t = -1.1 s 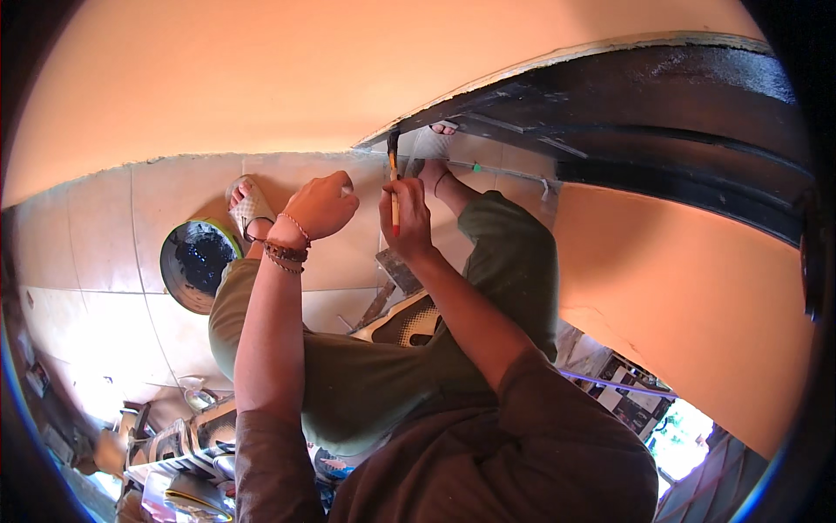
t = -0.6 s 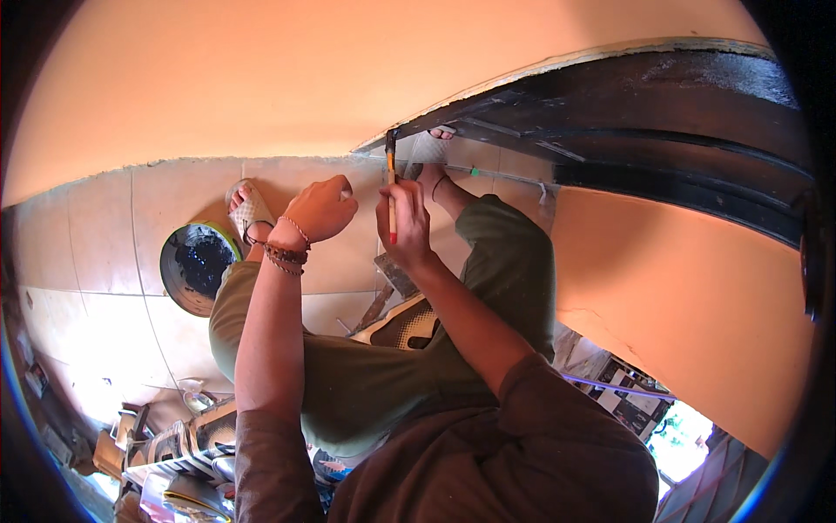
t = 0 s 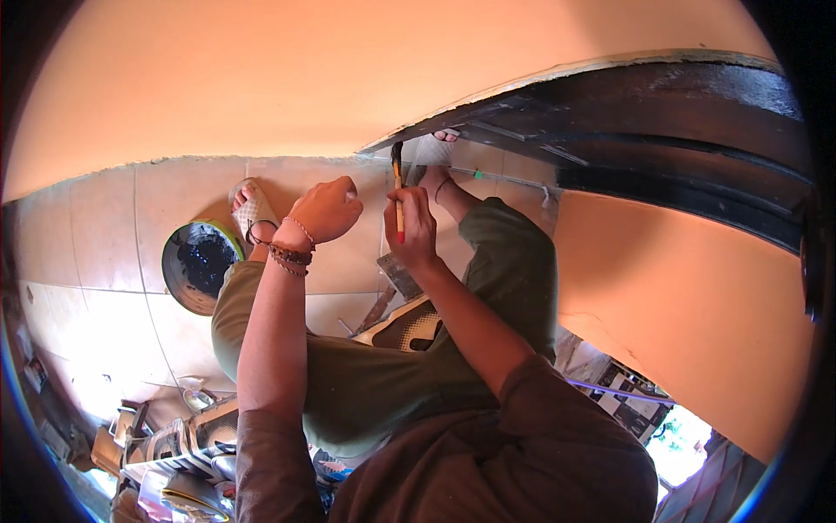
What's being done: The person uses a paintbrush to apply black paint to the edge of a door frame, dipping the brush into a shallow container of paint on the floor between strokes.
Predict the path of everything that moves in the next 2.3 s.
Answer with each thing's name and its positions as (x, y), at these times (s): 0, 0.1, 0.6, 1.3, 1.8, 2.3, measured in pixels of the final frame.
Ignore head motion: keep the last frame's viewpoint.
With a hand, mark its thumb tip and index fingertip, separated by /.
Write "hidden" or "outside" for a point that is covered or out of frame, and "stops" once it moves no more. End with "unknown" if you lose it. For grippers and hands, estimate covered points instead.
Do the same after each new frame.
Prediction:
wooden-handled paintbrush: (397, 183) (398, 185) (466, 227) (625, 299) (483, 322) (281, 287)
left hand: (353, 199)/(349, 195) (353, 200)/(349, 195) (332, 232)/(326, 230) (314, 329)/(313, 320) (291, 357)/(291, 360) (305, 357)/(302, 362)
right hand: (390, 201)/(393, 191) (391, 202)/(394, 193) (500, 238)/(496, 221) (654, 293)/(645, 300) (531, 301)/(512, 290) (297, 268)/(280, 247)

